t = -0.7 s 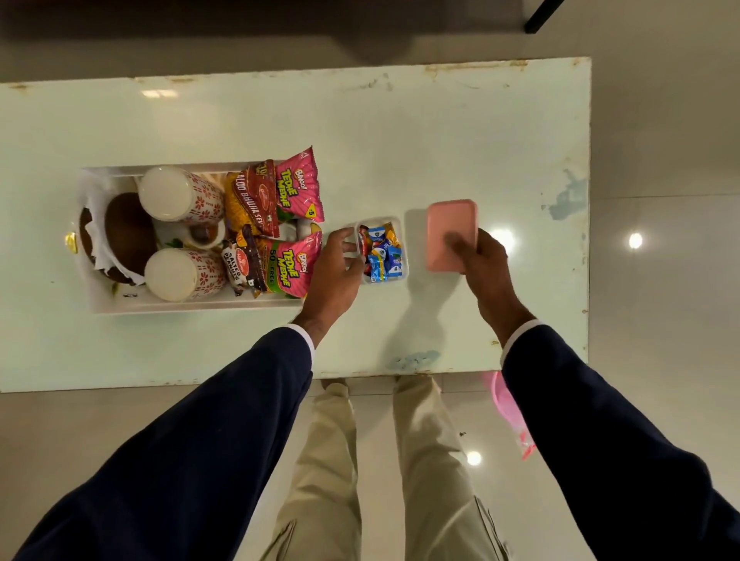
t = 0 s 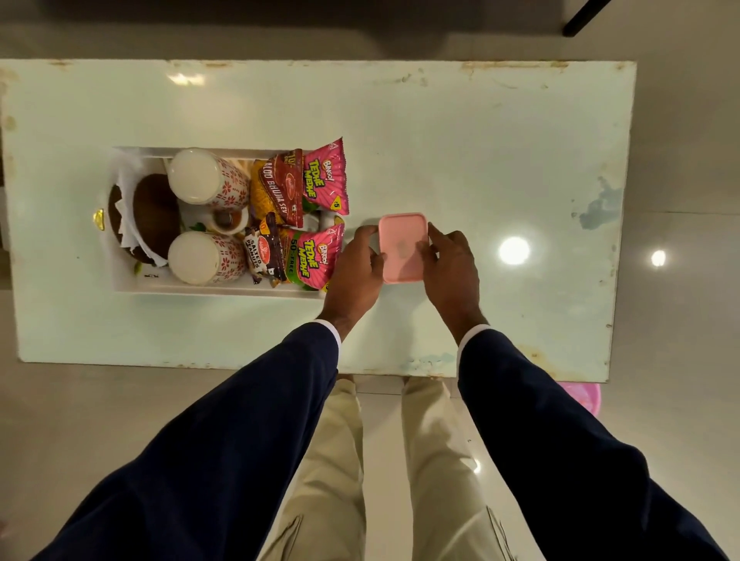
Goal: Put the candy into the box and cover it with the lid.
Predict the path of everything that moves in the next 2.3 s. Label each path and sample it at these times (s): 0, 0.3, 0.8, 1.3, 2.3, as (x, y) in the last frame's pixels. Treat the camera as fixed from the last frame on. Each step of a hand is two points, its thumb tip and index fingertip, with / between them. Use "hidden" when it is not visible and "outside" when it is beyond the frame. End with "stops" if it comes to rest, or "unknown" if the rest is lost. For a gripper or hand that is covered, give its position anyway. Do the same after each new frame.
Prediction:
pink plastic lid: (404, 248) (401, 248) (404, 248) (404, 247) (375, 226)
left hand: (381, 253)/(376, 227) (378, 254)/(377, 217) (380, 256)/(385, 208) (386, 274)/(385, 207) (317, 286)/(329, 259)
right hand: (426, 241)/(430, 224) (419, 219)/(419, 215) (416, 221)/(431, 228) (416, 265)/(433, 263) (384, 242)/(396, 217)

